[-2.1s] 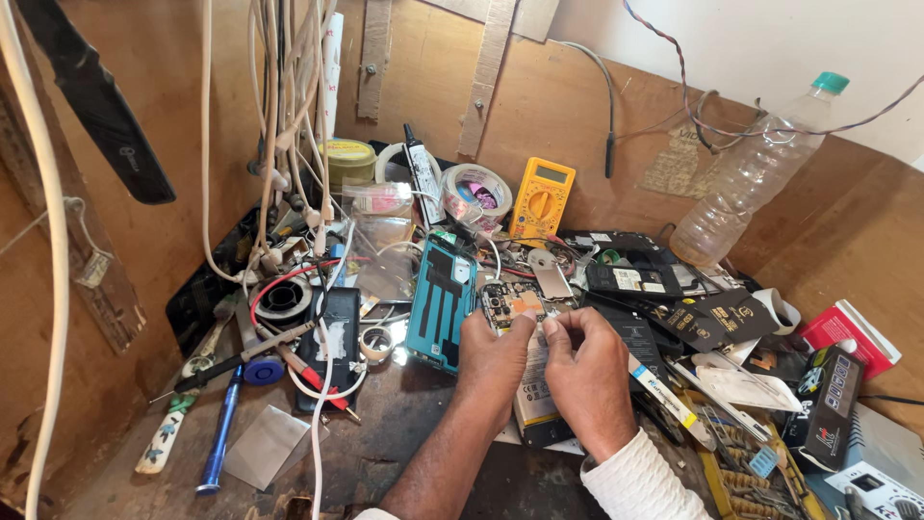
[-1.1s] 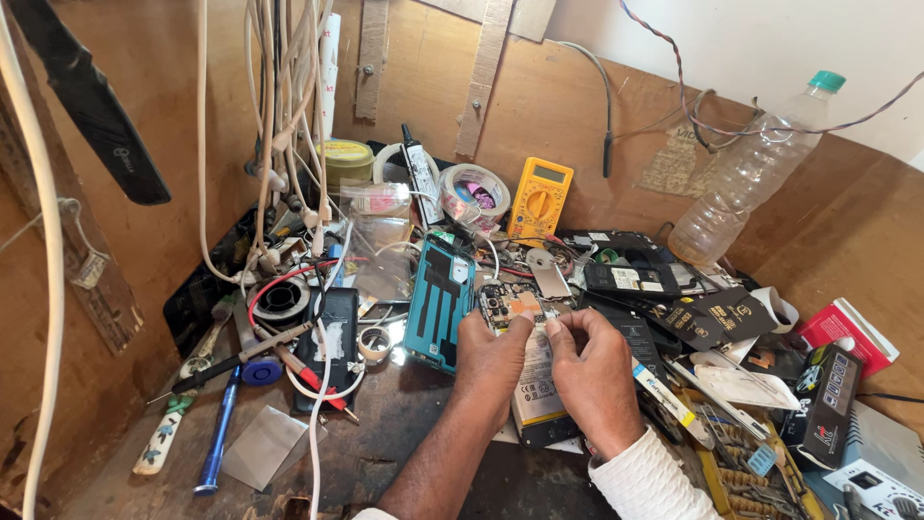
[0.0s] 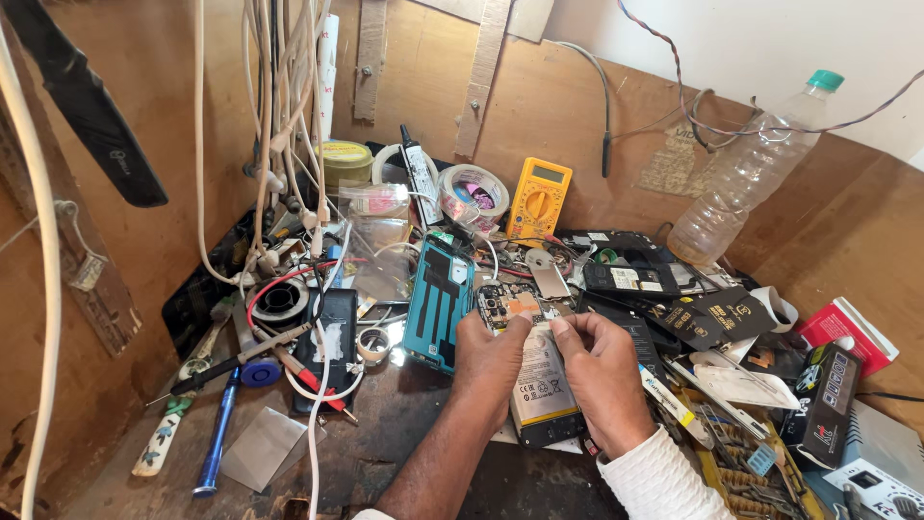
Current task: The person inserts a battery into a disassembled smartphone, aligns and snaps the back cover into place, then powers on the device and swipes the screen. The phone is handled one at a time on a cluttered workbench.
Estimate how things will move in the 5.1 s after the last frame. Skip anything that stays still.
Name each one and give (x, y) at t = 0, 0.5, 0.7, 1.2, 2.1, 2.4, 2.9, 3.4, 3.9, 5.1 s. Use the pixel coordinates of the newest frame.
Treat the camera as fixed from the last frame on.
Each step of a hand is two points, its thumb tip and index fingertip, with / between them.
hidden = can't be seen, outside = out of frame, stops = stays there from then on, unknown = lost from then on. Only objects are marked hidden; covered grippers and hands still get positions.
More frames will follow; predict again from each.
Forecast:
left hand: (527, 317)/(524, 311) (526, 315)/(523, 309) (526, 316)/(527, 309) (520, 302)/(528, 307) (490, 290)/(521, 304) stops
right hand: (556, 322)/(547, 331) (559, 322)/(549, 331) (561, 320)/(550, 329) (569, 329)/(566, 336) (562, 320)/(555, 322) (561, 323)/(555, 327) (544, 331)/(548, 333) (528, 345)/(531, 337) (563, 356)/(566, 327) (546, 338)/(551, 334)

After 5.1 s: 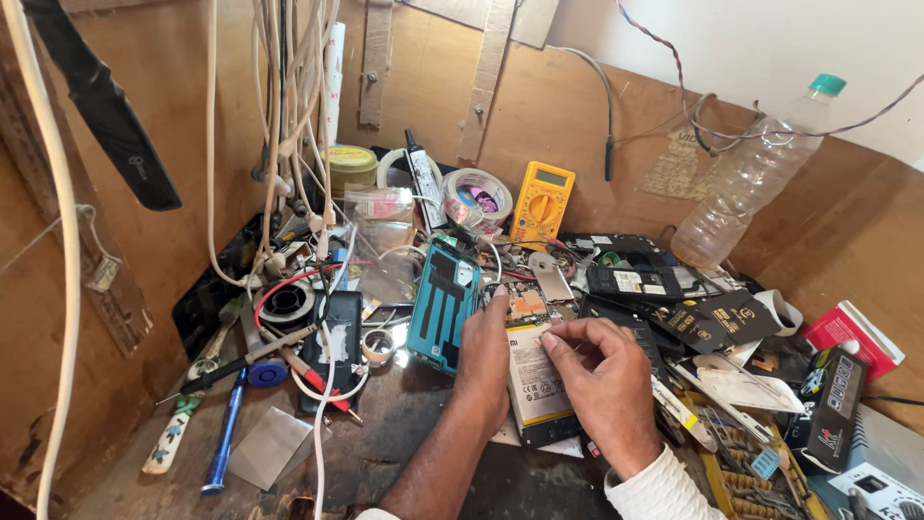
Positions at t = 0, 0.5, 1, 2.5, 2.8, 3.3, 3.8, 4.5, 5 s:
left hand: (498, 292)/(527, 306) (507, 293)/(527, 307) (532, 322)/(530, 306) (504, 292)/(529, 302) (502, 294)/(528, 307) (499, 292)/(526, 300) (500, 295)/(523, 299) (526, 321)/(534, 308) (530, 314)/(533, 295)
right hand: (549, 341)/(554, 336) (544, 342)/(556, 343) (549, 340)/(559, 343) (539, 334)/(563, 333) (561, 336)/(578, 328) (544, 364)/(542, 346) (582, 349)/(579, 339) (567, 332)/(574, 328) (566, 342)/(564, 335)

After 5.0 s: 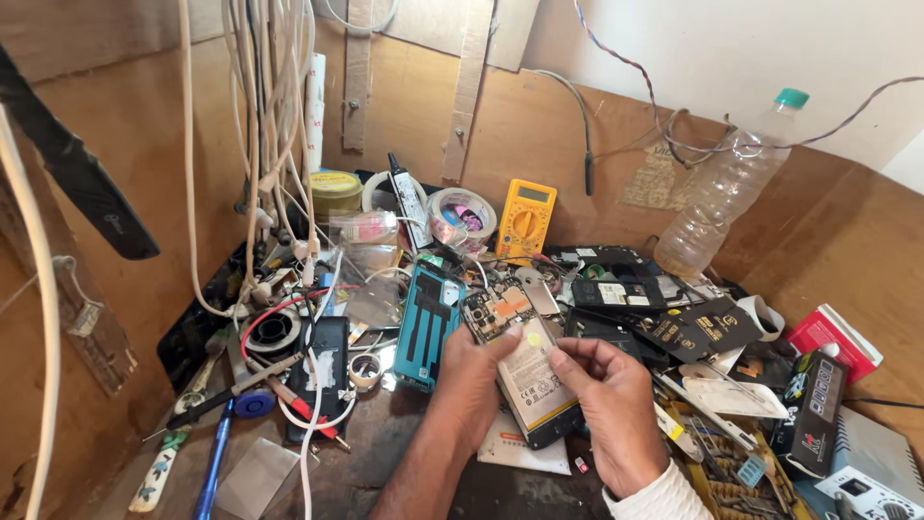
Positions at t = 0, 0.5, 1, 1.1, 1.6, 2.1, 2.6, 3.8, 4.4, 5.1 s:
left hand: (517, 329)/(520, 310) (524, 324)/(528, 310) (524, 331)/(525, 312) (524, 332)/(527, 315) (517, 324)/(524, 313) (511, 308)/(525, 306) (475, 307)/(529, 303) (482, 308)/(526, 301) (467, 296)/(533, 304) (469, 295)/(530, 301)
right hand: (554, 355)/(553, 348) (559, 323)/(554, 342) (553, 328)/(546, 338) (552, 329)/(544, 338) (555, 358)/(547, 360) (563, 353)/(556, 350) (559, 344)/(561, 343) (550, 318)/(556, 316) (542, 409)/(548, 391) (536, 411)/(540, 391)

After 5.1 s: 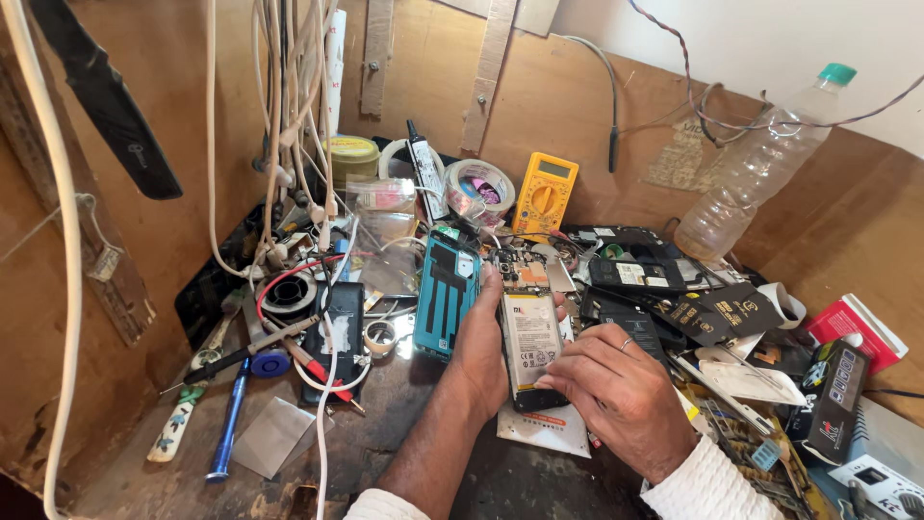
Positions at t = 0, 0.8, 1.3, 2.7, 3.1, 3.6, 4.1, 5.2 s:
disassembled smartphone body: (530, 331) (528, 334) (528, 334) (533, 339) (535, 341) (535, 339) (534, 335) (558, 342)
white phone battery with yellow edges: (533, 342) (530, 344) (531, 339) (537, 349) (540, 351) (539, 350) (539, 343) (562, 354)
left hand: (484, 269)/(545, 279) (482, 269)/(546, 285) (479, 274)/(543, 286) (489, 273)/(557, 295) (492, 273)/(547, 281) (493, 273)/(546, 280) (479, 269)/(550, 279) (544, 300)/(555, 293)
right hand: (549, 387)/(554, 368) (548, 398)/(542, 377) (552, 405)/(552, 386) (566, 332)/(571, 325) (553, 309)/(548, 295) (545, 308)/(544, 295) (589, 308)/(592, 308) (591, 342)/(579, 349)

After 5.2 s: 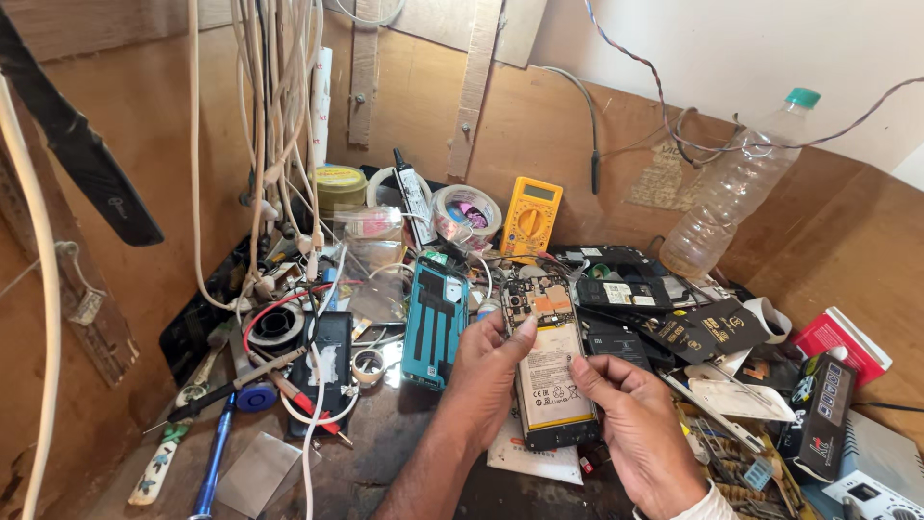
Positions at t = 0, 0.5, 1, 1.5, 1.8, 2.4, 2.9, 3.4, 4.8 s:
disassembled smartphone body: (549, 364) (551, 364) (524, 360) (517, 359) (516, 359) (518, 359) (526, 368) (531, 370) (521, 367)
white phone battery with yellow edges: (553, 376) (554, 378) (530, 370) (519, 365) (519, 365) (521, 365) (530, 376) (534, 377) (547, 379)
left hand: (533, 322)/(544, 314) (517, 301)/(547, 310) (468, 295)/(540, 305) (460, 293)/(519, 294) (461, 292)/(524, 296) (463, 292)/(526, 298) (478, 294)/(540, 299) stops
right hand: (581, 362)/(570, 370) (580, 363)/(569, 370) (555, 357)/(554, 357) (542, 398)/(554, 385) (529, 399)/(545, 398) (524, 398)/(540, 395) (529, 329)/(521, 317) (522, 323)/(516, 317) (555, 380)/(547, 343)

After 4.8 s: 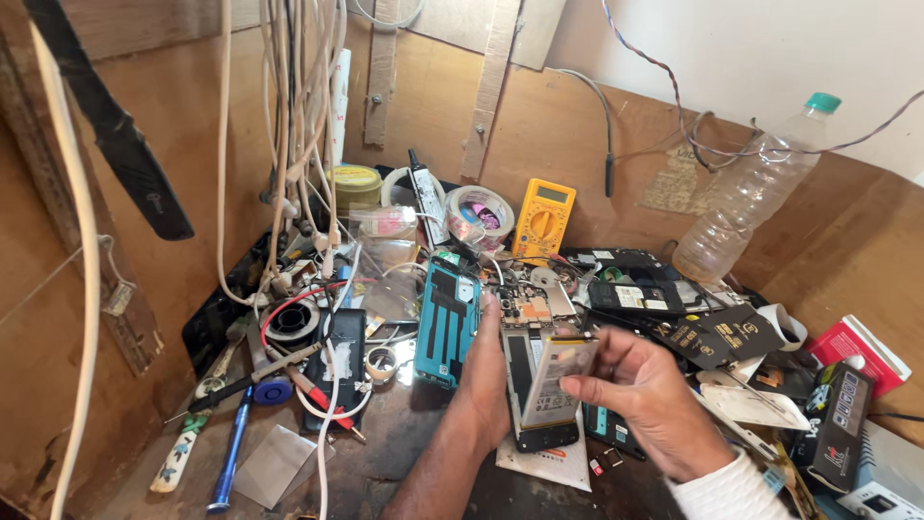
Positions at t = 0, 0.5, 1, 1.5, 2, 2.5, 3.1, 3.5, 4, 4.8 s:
disassembled smartphone body: (531, 368) (532, 374) (529, 384) (526, 384) (536, 387) (545, 391) stops
white phone battery with yellow edges: (557, 381) (623, 388) (609, 385) (609, 393) (604, 407) (594, 413) (589, 414) (588, 414) (589, 413) (619, 390)
left hand: (488, 298)/(553, 305) (472, 305)/(547, 323) (533, 360)/(519, 332) (525, 358)/(508, 334) (525, 363)/(474, 294) (547, 351)/(561, 372) (551, 361)/(549, 379) (549, 358)/(550, 376) (548, 355)/(547, 376) (521, 375)/(539, 325)
right hand: (566, 382)/(558, 345) (643, 363)/(622, 359) (569, 398)/(618, 357) (622, 388)/(586, 359) (624, 393)/(580, 379) (604, 407)/(579, 399) (596, 407)/(573, 407) (596, 407)/(572, 407) (596, 406)/(571, 406) (665, 380)/(604, 369)

